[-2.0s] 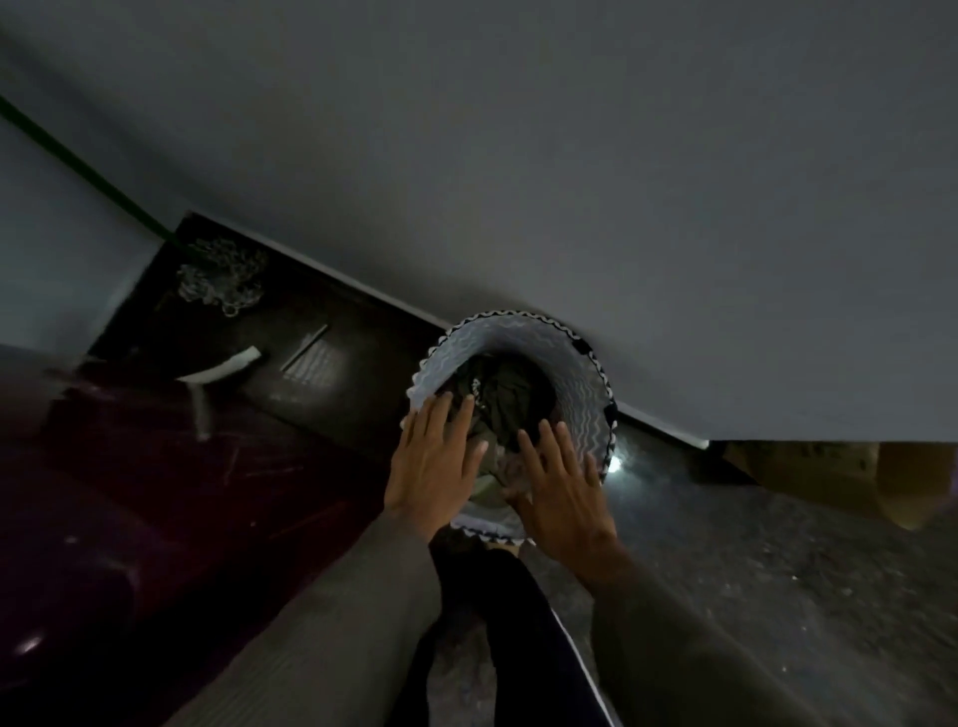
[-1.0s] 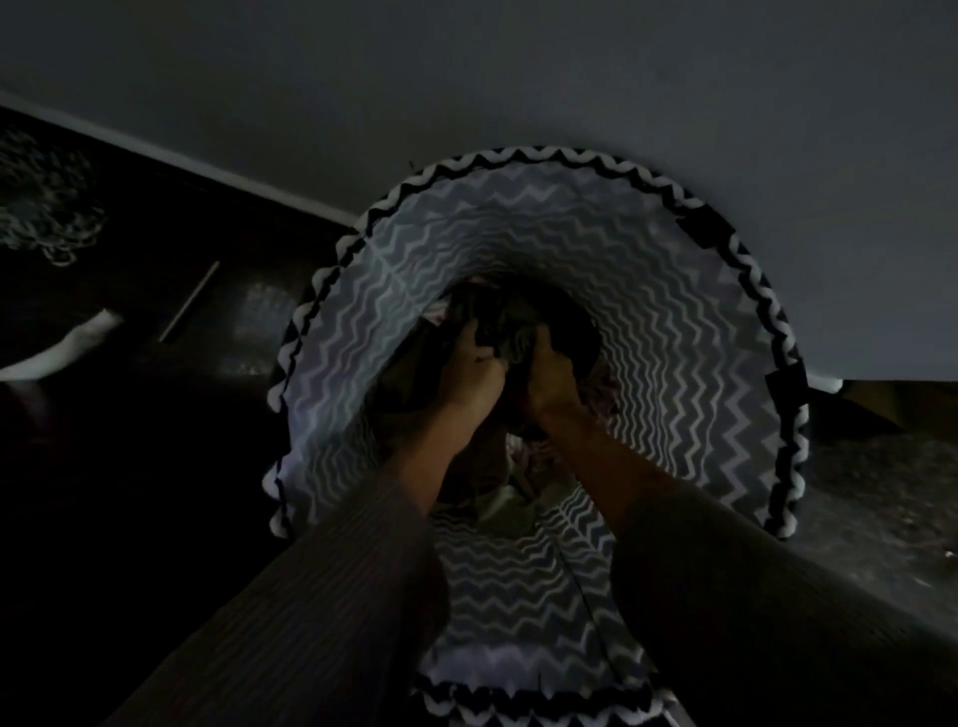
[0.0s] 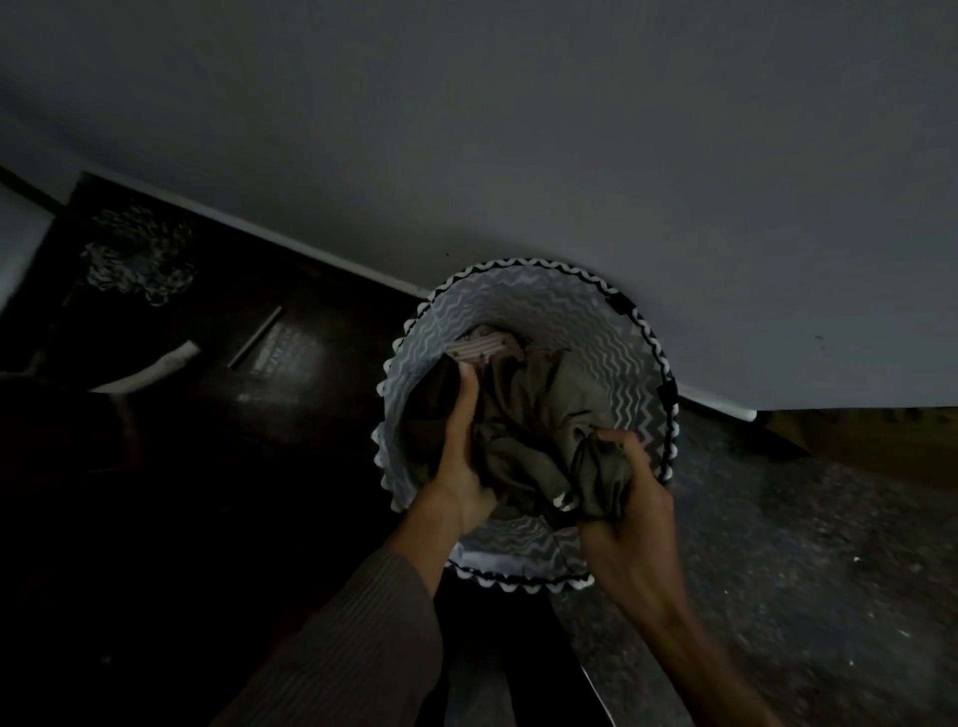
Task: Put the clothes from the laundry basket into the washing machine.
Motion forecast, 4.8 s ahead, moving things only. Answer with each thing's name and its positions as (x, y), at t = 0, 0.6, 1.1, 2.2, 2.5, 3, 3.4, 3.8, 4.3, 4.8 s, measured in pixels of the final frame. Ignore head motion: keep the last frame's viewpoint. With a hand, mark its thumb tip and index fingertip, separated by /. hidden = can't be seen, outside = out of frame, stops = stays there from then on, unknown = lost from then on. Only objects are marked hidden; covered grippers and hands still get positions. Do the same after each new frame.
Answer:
dark olive garment: (545, 432) (503, 412) hidden hidden hidden hidden hidden hidden hidden hidden
left hand: (473, 367)/(537, 380) (550, 438)/(520, 374) unknown
right hand: (582, 506)/(578, 442) (520, 515)/(536, 411) unknown

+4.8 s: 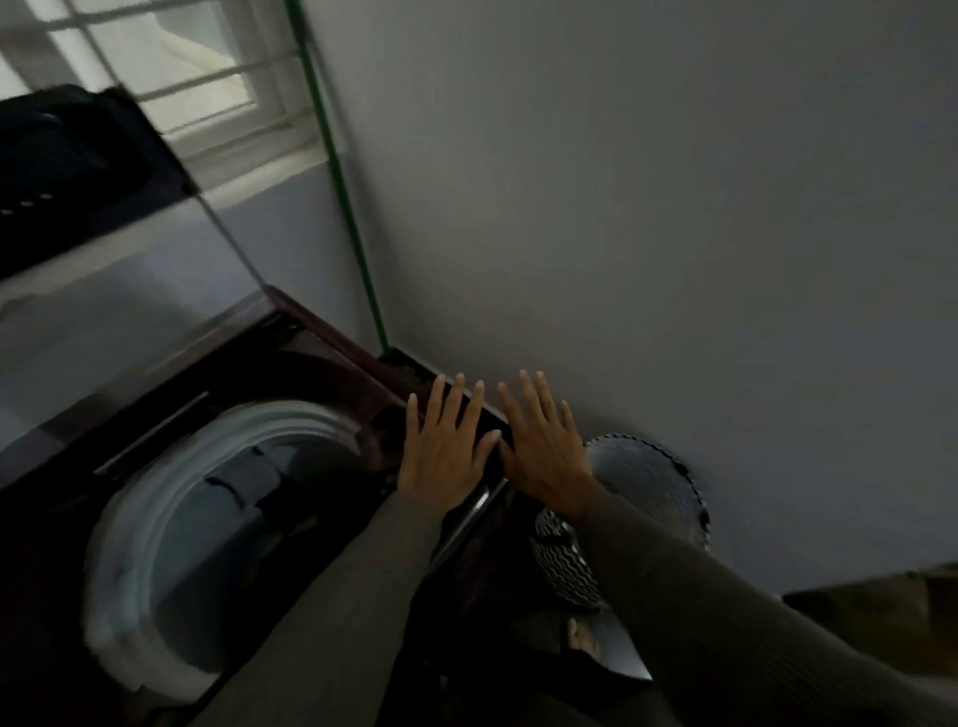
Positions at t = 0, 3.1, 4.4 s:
pink striped floral garment: hidden (654, 530) (747, 443)
left hand: (494, 428)/(475, 386) (652, 524)/(658, 517) (675, 463)/(667, 454)
right hand: (496, 431)/(506, 382) (706, 612)/(694, 597) (768, 424)/(786, 416)

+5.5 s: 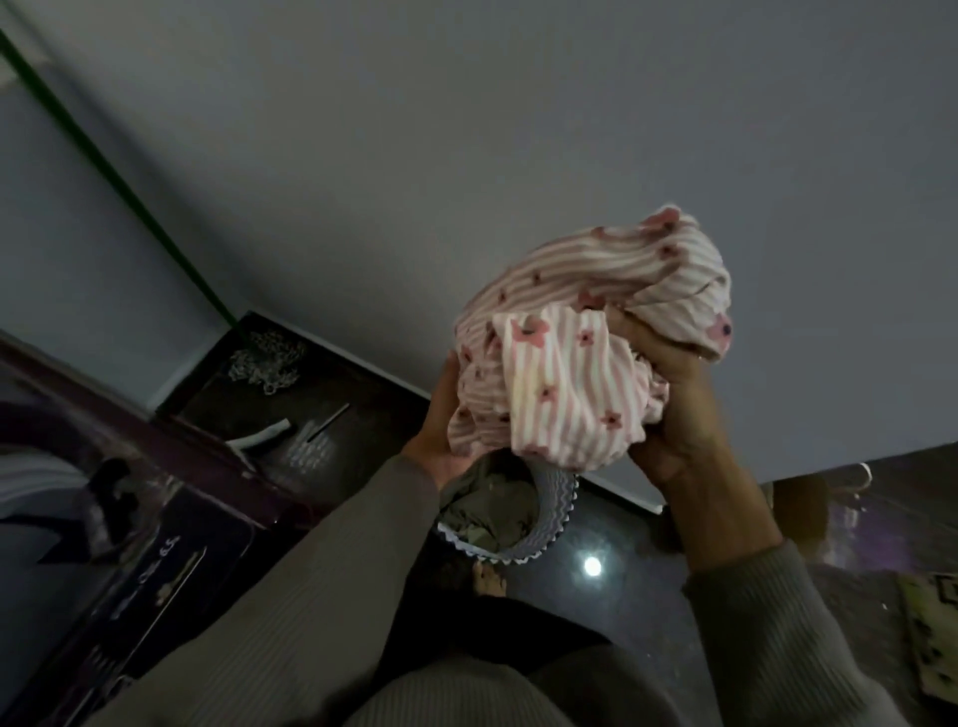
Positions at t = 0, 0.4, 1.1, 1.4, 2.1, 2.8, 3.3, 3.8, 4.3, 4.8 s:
pink striped floral garment: (576, 352) (560, 376) (513, 375) (509, 386) (462, 362) (24, 421) outside (77, 546) (107, 552) (82, 590)
left hand: (474, 369)/(525, 364) (533, 320)/(555, 342) (535, 362)/(511, 329) (488, 352)/(495, 339) (442, 347)/(415, 324) outside outside outside outside outside
right hand: (614, 345)/(587, 313) (563, 358)/(614, 319) (550, 398)/(556, 346) (599, 360)/(560, 367) (434, 385)/(466, 320) outside outside outside outside outside

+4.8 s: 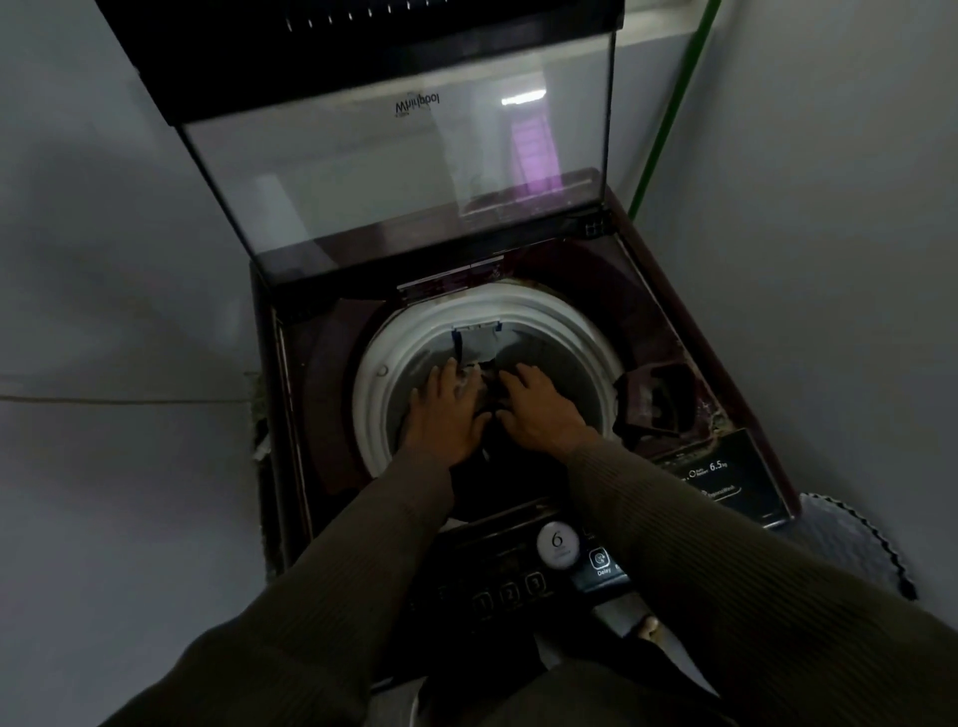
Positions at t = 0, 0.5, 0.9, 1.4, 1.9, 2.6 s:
pink striped floral garment: (463, 401) (435, 413) (435, 413) (435, 413) hidden hidden
left hand: (487, 409)/(472, 364) (579, 380)/(561, 334) (756, 403)/(740, 345) (925, 520)/(925, 463) (926, 602)/(902, 552) (760, 572)/(761, 539)
right hand: (499, 411)/(506, 369) (589, 389)/(614, 340) (750, 415)/(790, 372) (915, 539)/outside (909, 632)/(946, 611) (747, 604)/(779, 592)

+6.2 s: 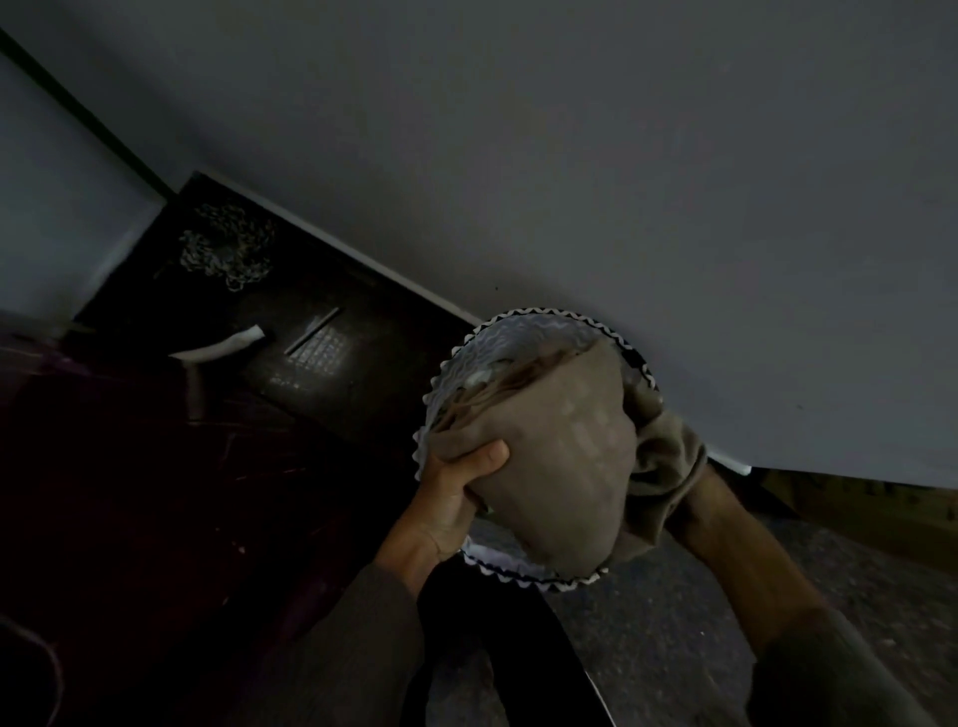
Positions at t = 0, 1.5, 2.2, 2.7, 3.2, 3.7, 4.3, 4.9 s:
tan brown garment: (561, 450) hidden hidden hidden hidden outside hidden hidden

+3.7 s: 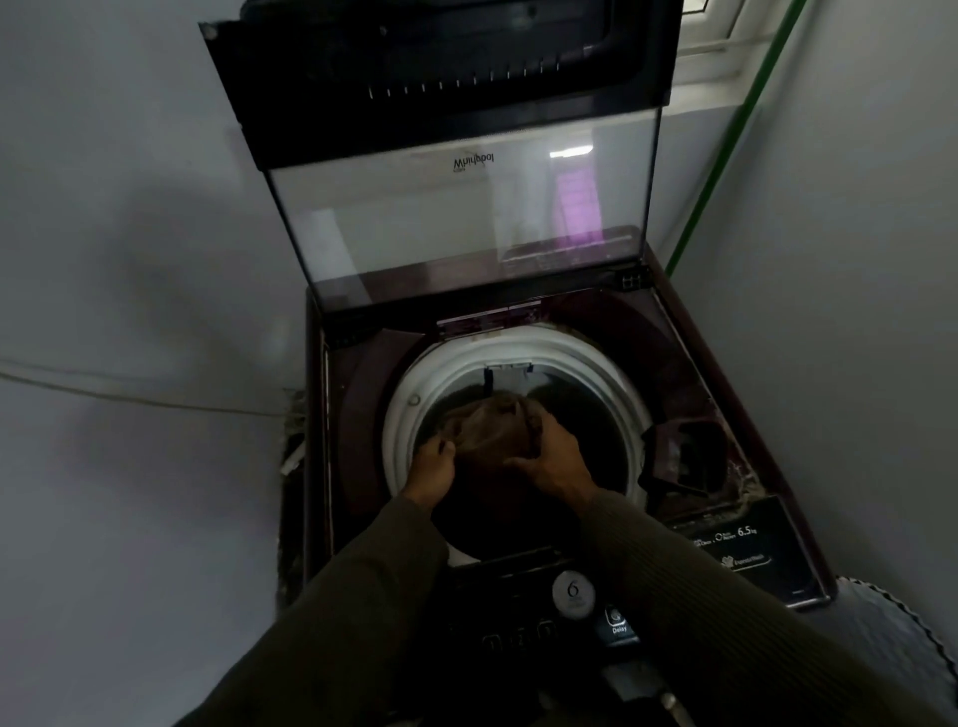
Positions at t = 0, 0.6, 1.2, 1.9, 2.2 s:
tan brown garment: (491, 438) hidden hidden (629, 518) hidden
left hand: (452, 441)/(458, 434) (509, 458)/(498, 416) (767, 453)/(752, 399) outside outside/(946, 643)
right hand: (504, 467)/(533, 404) (524, 470)/(540, 416) (773, 452)/(825, 408) outside outside

